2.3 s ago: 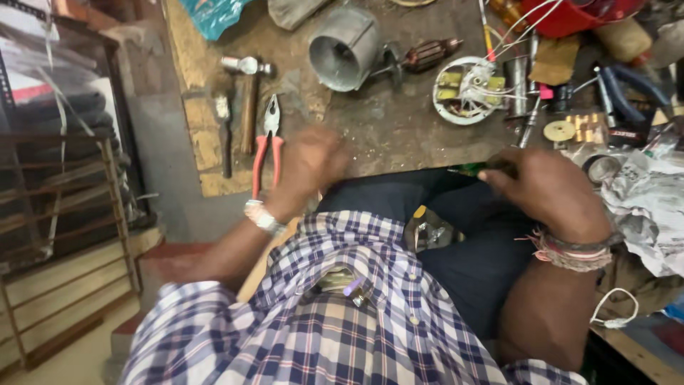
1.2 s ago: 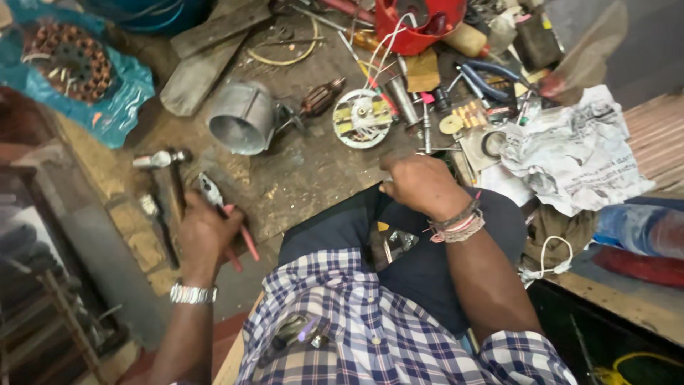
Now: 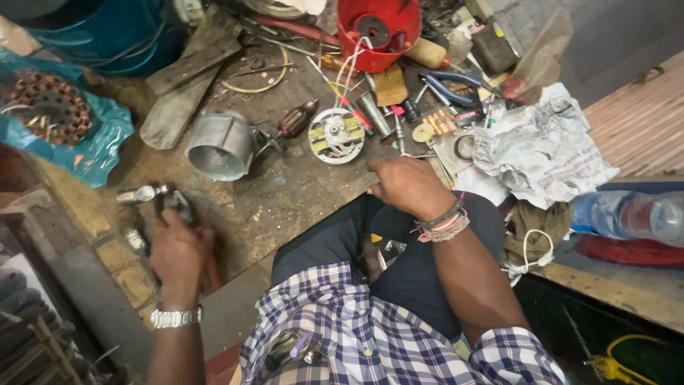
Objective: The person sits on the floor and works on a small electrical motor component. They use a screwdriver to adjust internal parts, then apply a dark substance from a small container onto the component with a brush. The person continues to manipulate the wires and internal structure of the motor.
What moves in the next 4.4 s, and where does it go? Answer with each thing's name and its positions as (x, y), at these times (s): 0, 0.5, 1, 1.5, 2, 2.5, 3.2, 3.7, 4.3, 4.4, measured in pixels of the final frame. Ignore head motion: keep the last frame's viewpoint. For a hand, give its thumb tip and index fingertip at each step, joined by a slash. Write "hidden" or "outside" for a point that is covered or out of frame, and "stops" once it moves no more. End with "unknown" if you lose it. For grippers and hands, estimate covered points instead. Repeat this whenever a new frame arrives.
crumpled newspaper: (543, 148) (543, 148) (543, 148) (543, 148) (551, 163) (551, 175) (551, 189) (574, 170) stops
left hand: (204, 228)/(176, 218) (296, 206)/(286, 201) (327, 190)/(321, 190) stops
right hand: (373, 189)/(373, 166) (390, 182)/(390, 158) (442, 154)/(462, 148) (448, 142)/(449, 139) (490, 152)/(502, 129) (488, 172)/(503, 159) (501, 162)/(510, 165) (471, 136)/(482, 128) (446, 127)/(445, 126) (449, 117)/(446, 117)

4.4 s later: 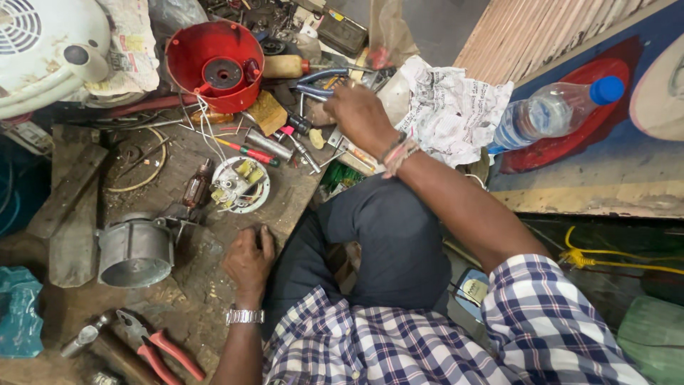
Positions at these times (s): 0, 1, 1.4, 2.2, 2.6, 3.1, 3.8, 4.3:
red plastic housing: (215, 65) (215, 65) (215, 65) (215, 65) (218, 64) (233, 20) (268, 10) (268, 10)
yellowish oil bottle with red cap: (284, 66) (284, 66) (284, 66) (284, 66) (284, 66) (284, 66) (286, 65) (324, 42)
right hand: (336, 111)/(334, 112) (348, 100)/(356, 76) (343, 110)/(347, 77) (345, 90)/(339, 77) (276, 116)/(264, 78) (268, 52)/(269, 38) (306, 68)/(294, 44) (336, 61)/(341, 31)

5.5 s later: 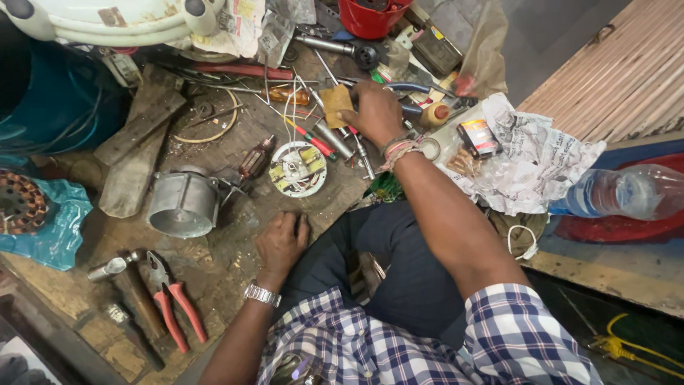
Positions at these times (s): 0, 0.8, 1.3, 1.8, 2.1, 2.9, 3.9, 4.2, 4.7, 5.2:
tan sandpaper piece: (337, 106) (368, 56) stops
steel T-handle socket wrench: (364, 158) (364, 158) (366, 158) (377, 114) stops
long thin motor bolt: hidden hidden hidden hidden hidden hidden hidden hidden (337, 72) (353, 102)
left hand: (305, 217)/(297, 218) (305, 216)/(296, 220) (305, 215)/(296, 219) (305, 217)/(296, 218) (305, 215)/(298, 216) (307, 217)/(299, 217) (308, 218)/(298, 222) (307, 217)/(299, 221) (308, 217)/(299, 219) (309, 207)/(259, 180)
right hand: (348, 113)/(358, 95) (385, 103)/(393, 97) (364, 163)/(375, 149) (393, 131)/(402, 120) (376, 120)/(376, 119) (297, 100)/(293, 94) (313, 81)/(302, 69) (307, 87)/(292, 83) (305, 87)/(305, 86) (355, 116)/(356, 107)

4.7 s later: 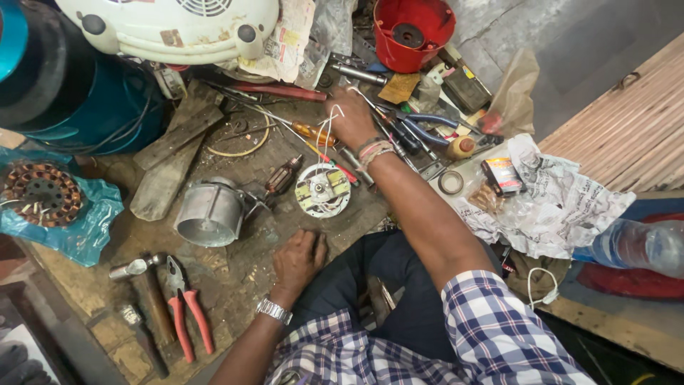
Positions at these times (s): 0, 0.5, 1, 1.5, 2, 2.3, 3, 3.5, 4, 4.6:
motor stator with white wires: (323, 190) (323, 190) (326, 188) (325, 184) (311, 153) (322, 149) (329, 159) (326, 152) (328, 151) (321, 149)
long thin motor bolt: (366, 99) (382, 132) (346, 138) (347, 136) (346, 137) (344, 144) (342, 153) hidden hidden hidden
left hand: (324, 238)/(316, 239) (327, 229)/(283, 198) (330, 220)/(309, 165) (333, 202)/(307, 159) (290, 169)/(312, 143) (277, 152)/(322, 134) (290, 161)/(333, 146) (287, 158)/(326, 136) (291, 158)/(314, 140) (282, 156)/(307, 131)
right hand: (333, 112)/(334, 110) (383, 145)/(384, 137) (372, 140)/(367, 133) (367, 135)/(365, 128) (362, 143)/(364, 132) (356, 151)/(358, 141) (356, 161)/(354, 149) (326, 187)/(351, 120) (330, 187)/(342, 137) (326, 187)/(339, 148)

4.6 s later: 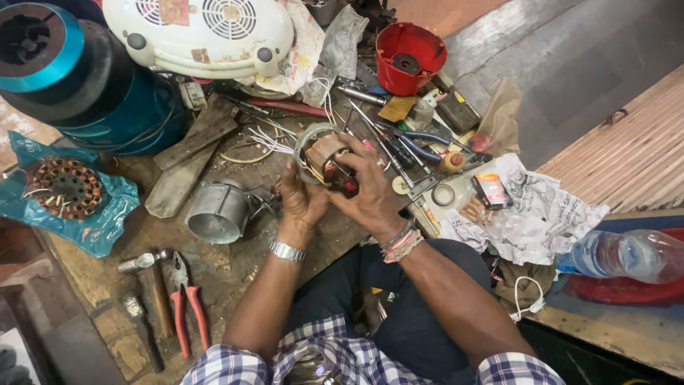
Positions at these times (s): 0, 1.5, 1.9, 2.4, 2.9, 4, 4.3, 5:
motor stator with white wires: (325, 156) (327, 156) (326, 156) (324, 165) (331, 171) (313, 193) (314, 197) (315, 205)
left hand: (289, 163)/(313, 143) (292, 165)/(310, 138) (292, 170)/(308, 133) (290, 169)/(316, 156) (293, 168)/(330, 161) (282, 187)/(310, 185) (284, 189)/(316, 186) (281, 202)/(322, 197)
right hand: (327, 191)/(341, 154) (324, 190)/(343, 157) (324, 190)/(342, 157) (324, 199)/(337, 140) (345, 159)/(342, 141) (328, 190)/(317, 177) (323, 192)/(320, 182) (347, 122)/(341, 107)

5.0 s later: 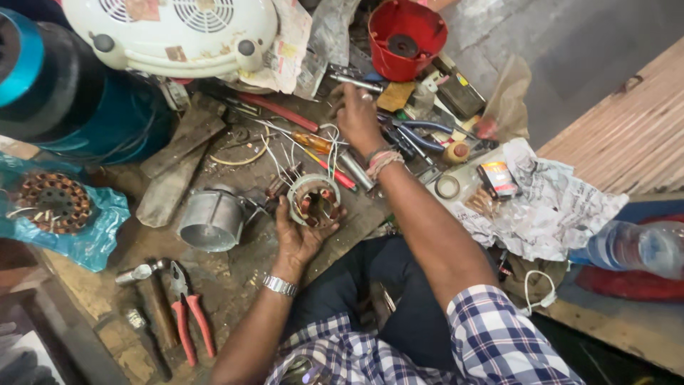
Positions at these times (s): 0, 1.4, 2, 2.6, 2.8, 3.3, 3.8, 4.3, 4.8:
motor stator with white wires: (314, 200) (316, 193) (310, 143) (314, 141) (310, 132) (304, 148) (292, 167) (306, 171) (317, 173)
long thin motor bolt: hidden (377, 112) (339, 155) (332, 155) (330, 152) hidden hidden hidden hidden
left hand: (279, 200)/(321, 191) (281, 191)/(320, 179) (272, 146)/(308, 127) (274, 142)/(310, 126) (271, 132)/(308, 115) (268, 149)/(293, 136) (261, 167)/(288, 154) (273, 171)/(300, 159) (285, 171)/(320, 160)
right hand: (343, 110)/(335, 94) (389, 109)/(393, 98) (354, 154)/(358, 146) (348, 170)/(341, 156) (343, 170)/(331, 155) (329, 182)/(320, 170) (312, 197)/(320, 187) (336, 191)/(344, 178) (404, 139)/(406, 125)

